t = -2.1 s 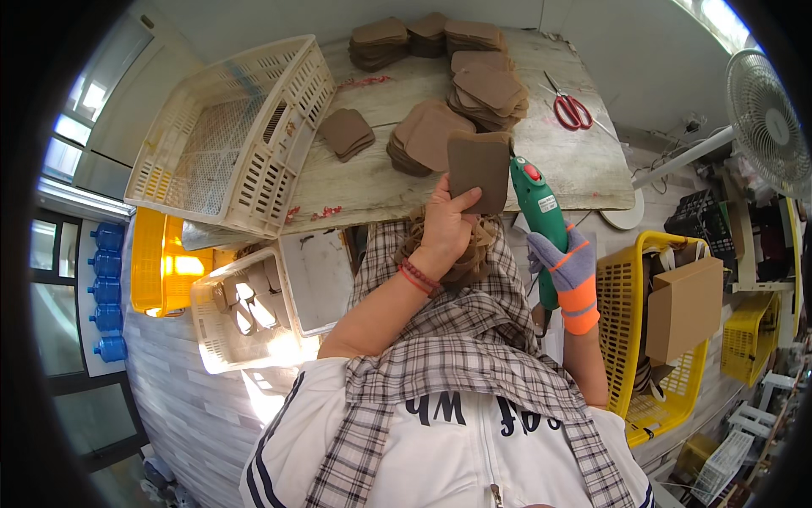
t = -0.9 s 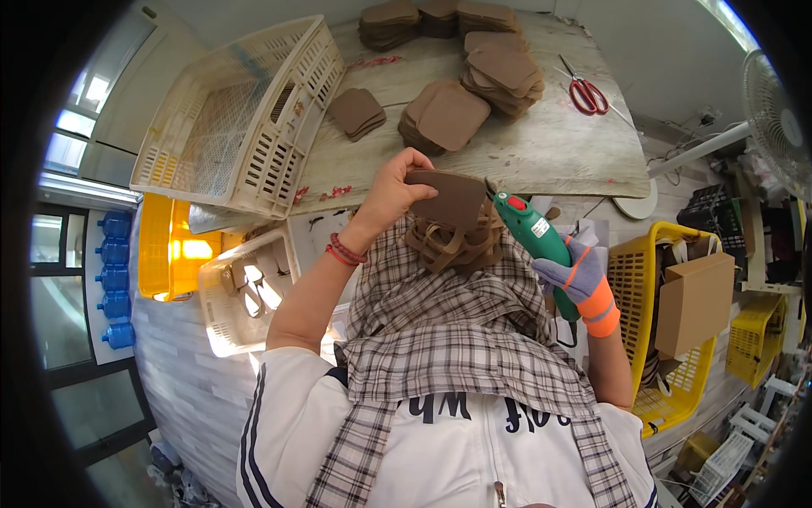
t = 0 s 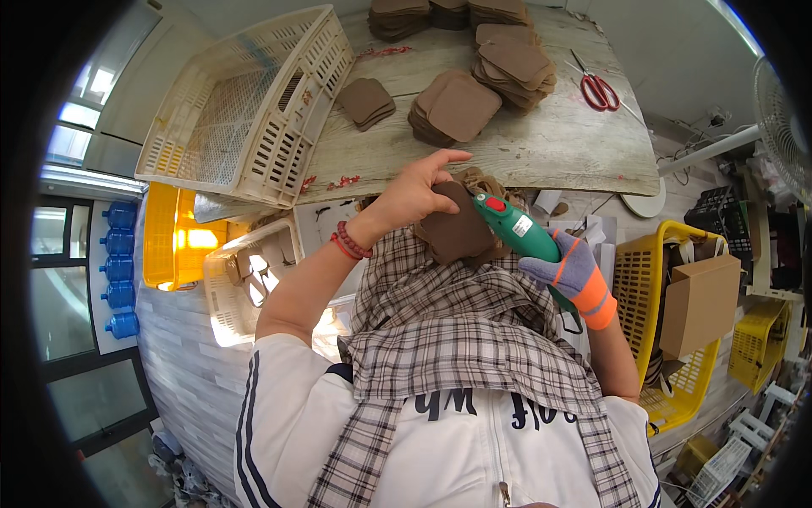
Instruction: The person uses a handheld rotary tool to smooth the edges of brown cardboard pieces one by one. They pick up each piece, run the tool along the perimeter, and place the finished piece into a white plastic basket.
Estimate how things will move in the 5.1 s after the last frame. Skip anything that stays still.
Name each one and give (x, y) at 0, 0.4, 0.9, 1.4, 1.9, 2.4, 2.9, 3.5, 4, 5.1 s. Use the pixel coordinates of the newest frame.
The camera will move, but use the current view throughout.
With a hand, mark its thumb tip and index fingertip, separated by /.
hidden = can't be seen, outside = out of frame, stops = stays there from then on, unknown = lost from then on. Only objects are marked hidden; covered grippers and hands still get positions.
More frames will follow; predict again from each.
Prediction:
green electric cutting tool: (521, 232) (528, 227) (542, 230) (548, 230) (549, 229) (545, 196) (552, 197) (565, 196) (552, 223) (522, 237)
brown rounded piece: (457, 224) (379, 135) (364, 101) (349, 154) (366, 150) stops
brown rounded piece: (464, 107) (464, 107) (464, 107) (464, 107) (467, 94) (457, 96) (478, 112) (494, 152) (476, 177) (439, 205)
small stack of brown pieces: (365, 103) (365, 103) (367, 108) (347, 157) (364, 156) stops
left hand: (454, 210)/(468, 161) (368, 134)/(370, 110) (368, 80)/(372, 69) (391, 113)/(375, 101) (462, 115)/(442, 102) (458, 113)/(451, 99) (480, 130)/(475, 110) (487, 167)/(488, 144) (460, 187)/(473, 164) (436, 185)/(435, 173)
right hand: (521, 263)/(528, 242) (524, 254)/(531, 237) (539, 255)/(547, 247) (543, 256)/(552, 249) (544, 255)/(553, 248) (537, 225)/(546, 213) (542, 228)/(551, 215) (555, 228)/(563, 215) (551, 258)/(560, 236) (523, 272)/(534, 251)

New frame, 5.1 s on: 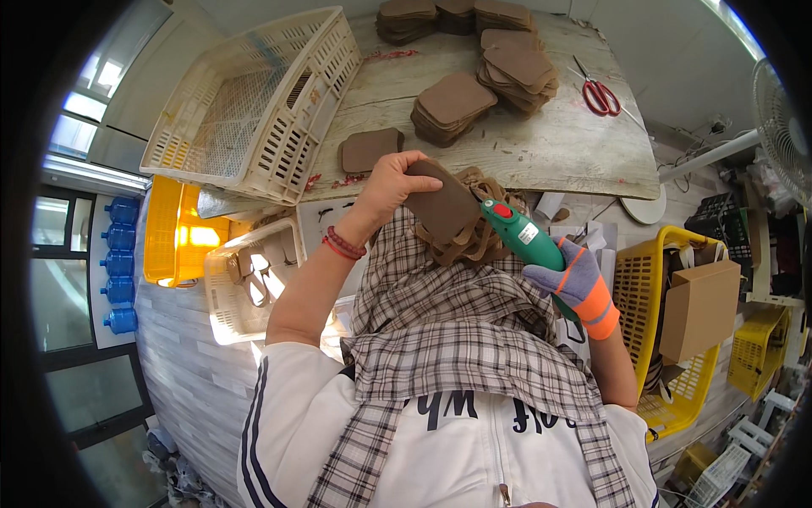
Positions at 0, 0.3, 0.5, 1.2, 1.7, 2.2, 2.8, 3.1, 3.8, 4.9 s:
green electric cutting tool: (523, 237) (516, 240) (511, 237) (530, 223) (537, 229) (538, 212) (550, 195) (557, 193) (568, 208) (530, 230)
brown rounded piece: (443, 201) (442, 213) (445, 222) (367, 149) stops
brown rounded piece: (455, 99) (455, 99) (455, 99) (455, 99) (455, 99) (440, 80) (483, 98) (499, 113) (498, 162) (436, 196)
left hand: (439, 185)/(439, 173) (444, 195)/(443, 183) (448, 206)/(454, 182) (355, 138)/(349, 122) (440, 109)/(427, 88) (427, 96)/(417, 96) (478, 124)/(464, 103) (492, 139)/(481, 115) (475, 180)/(479, 150) (428, 174)/(427, 164)
right hand: (524, 272)/(535, 252) (516, 274)/(528, 253) (512, 274)/(525, 250) (526, 253)/(533, 237) (530, 256)/(541, 242) (530, 240)/(540, 228) (541, 222)/(548, 213) (547, 220)/(554, 213) (562, 238)/(568, 228) (534, 261)/(538, 246)

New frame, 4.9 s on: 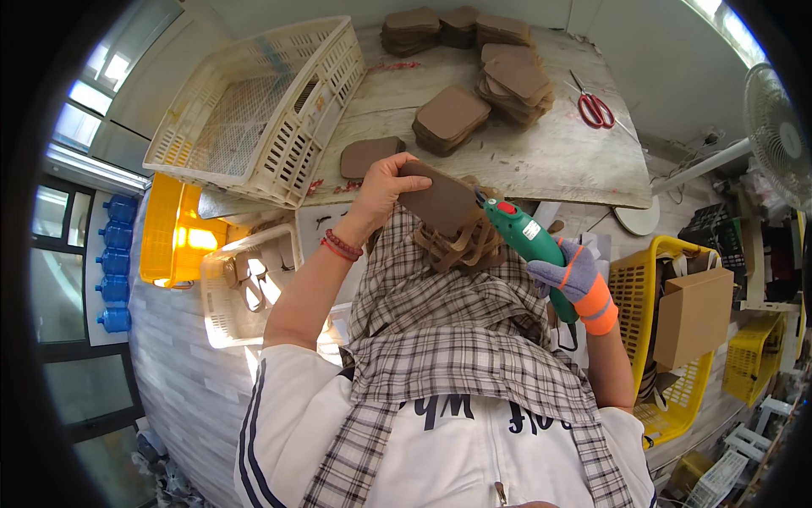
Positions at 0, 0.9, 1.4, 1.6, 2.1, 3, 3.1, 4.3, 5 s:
green electric cutting tool: (525, 236) (495, 228) (532, 231) (528, 232) (529, 230) (538, 200) (540, 199) (539, 228) (523, 229)
brown rounded piece: (439, 197) (442, 234) (375, 156) stops
brown rounded piece: (452, 112) (452, 112) (452, 112) (452, 112) (467, 103) (471, 104) (476, 110) (468, 186) (450, 210)
left hand: (428, 182)/(427, 172) (447, 223)/(461, 178) (359, 138)/(349, 125) (423, 117)/(405, 95) (445, 121)/(432, 100) (471, 126)/(460, 115) (476, 131)/(466, 118) (454, 200)/(462, 177) (435, 218)/(448, 200)
right hand: (529, 266)/(533, 252) (499, 257)/(503, 241) (528, 256)/(534, 245) (524, 257)/(531, 248) (524, 254)/(531, 244) (531, 225)/(539, 217) (533, 223)/(540, 217) (537, 258)/(544, 242) (523, 258)/(528, 246)

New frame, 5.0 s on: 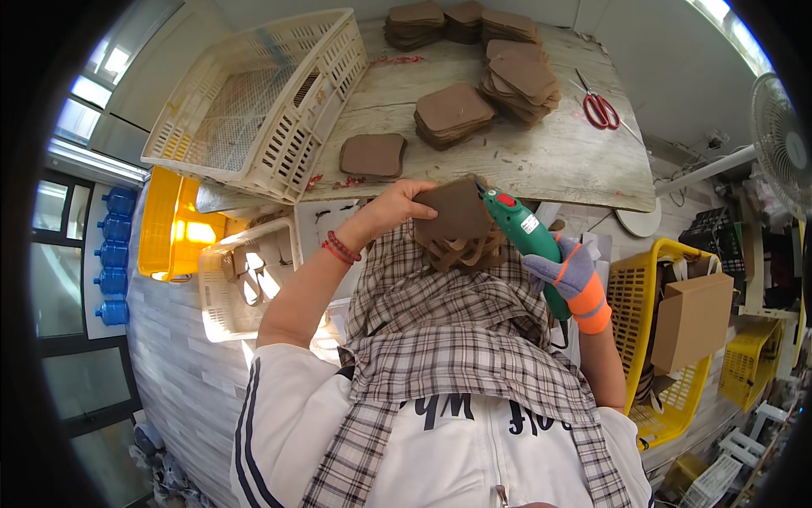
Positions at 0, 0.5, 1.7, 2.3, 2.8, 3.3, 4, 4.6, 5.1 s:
green electric cutting tool: (525, 230) (520, 239) (499, 239) (502, 217) (525, 228) (527, 227) (535, 196) (547, 190) (560, 196)
brown rounded piece: (452, 210) (434, 214) (438, 226) (395, 168) (367, 148) stops
brown rounded piece: (453, 108) (453, 108) (453, 108) (453, 108) (453, 108) (456, 106) (457, 104) (485, 131) (489, 156)
left hand: (436, 216)/(449, 198) (417, 212)/(422, 199) (436, 213)/(438, 201) (389, 162)/(392, 150) (434, 112)/(422, 86) (438, 109)/(421, 97) (464, 124)/(449, 107) (490, 151)/(479, 129) (482, 175)/(479, 148)
right hand: (524, 259)/(530, 247) (523, 269)/(528, 252) (503, 270)/(513, 254) (499, 245)/(505, 229) (521, 254)/(528, 245) (521, 251)/(529, 243) (529, 223)/(536, 217) (539, 215)/(545, 211) (553, 225)/(560, 218)

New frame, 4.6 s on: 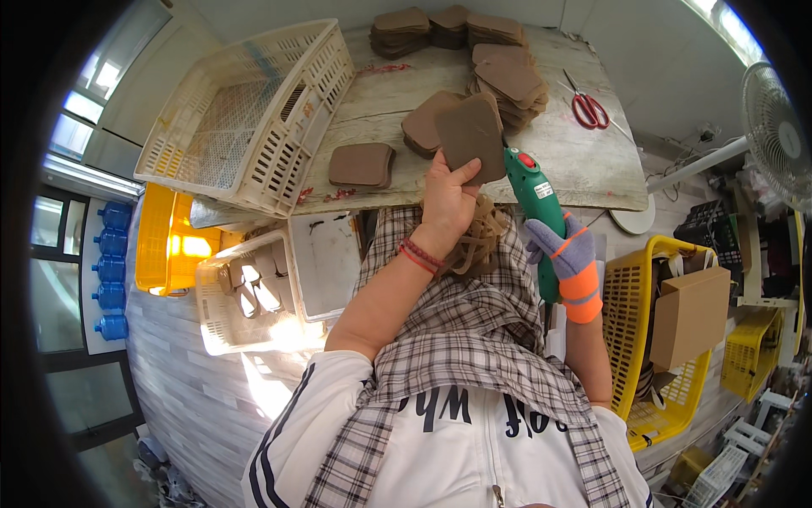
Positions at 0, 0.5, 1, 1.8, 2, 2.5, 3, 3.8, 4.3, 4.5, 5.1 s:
green electric cutting tool: (537, 197) (549, 202) (532, 229) (513, 238) (505, 242) (488, 235) (505, 224) (503, 235) (527, 236) stops
brown rounded piece: (471, 140) (476, 165) (460, 198) (420, 204) (419, 213) (429, 236) (359, 176) (433, 227) (389, 166) (375, 193) (354, 159)
left hand: (478, 160)/(466, 137) (470, 184)/(467, 156) (445, 209)/(457, 186) (413, 191)/(410, 176) (416, 196)/(415, 181) (431, 223)/(441, 174) (358, 160)/(354, 124) (438, 209)/(461, 155) (383, 150)/(384, 123) (369, 167)/(377, 148) (419, 126)/(398, 103)
right hand: (528, 222)/(535, 217) (544, 231)/(550, 224) (531, 262)/(537, 245) (515, 268)/(521, 252) (509, 271)/(516, 255) (492, 267)/(500, 250) (501, 256)/(510, 236) (502, 267)/(509, 247) (523, 261)/(531, 249) stops

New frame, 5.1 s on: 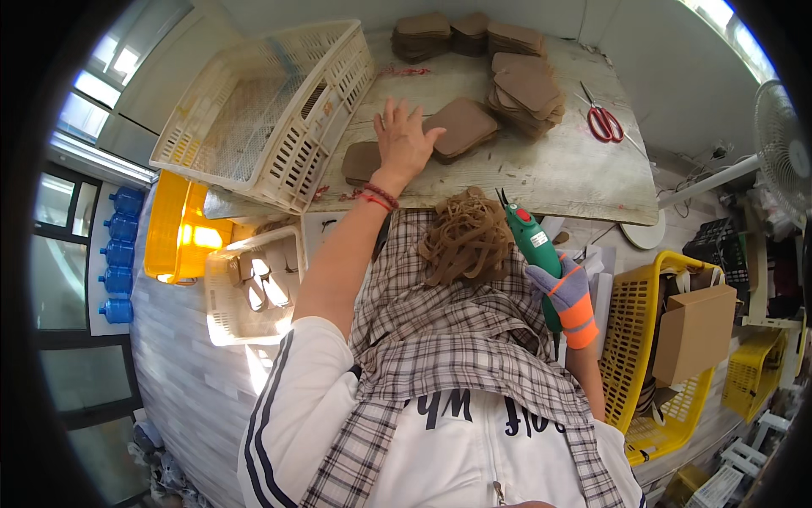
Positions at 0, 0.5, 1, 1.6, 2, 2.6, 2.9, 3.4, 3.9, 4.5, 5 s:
green electric cutting tool: (533, 245) (534, 243) (532, 226) (546, 220) (555, 212) (554, 242) (544, 248) (536, 246) (521, 253) (505, 239) (530, 245)
brown rounded piece: (462, 126) (464, 124) (446, 124) (477, 134) (496, 164) (478, 190) (475, 209) (457, 220) (446, 220) (435, 233) (358, 162)
left hand: (436, 131)/(417, 107) (451, 134)/(435, 120) (448, 137)/(437, 124) (485, 154)/(474, 132) (501, 184)/(495, 162) (464, 208)/(474, 172) (460, 224)/(476, 194) (443, 214)/(446, 196) (443, 204)/(441, 193) (435, 211)/(442, 191) (416, 129)/(401, 108)
right hand: (528, 270)/(538, 263) (528, 267)/(537, 261) (526, 251)/(535, 242) (538, 244)/(543, 239) (548, 237)/(553, 233) (552, 272)/(561, 259) (542, 279)/(552, 264) (535, 276)/(543, 262) (524, 283)/(531, 266) (507, 269)/(512, 252) (526, 271)/(532, 261)

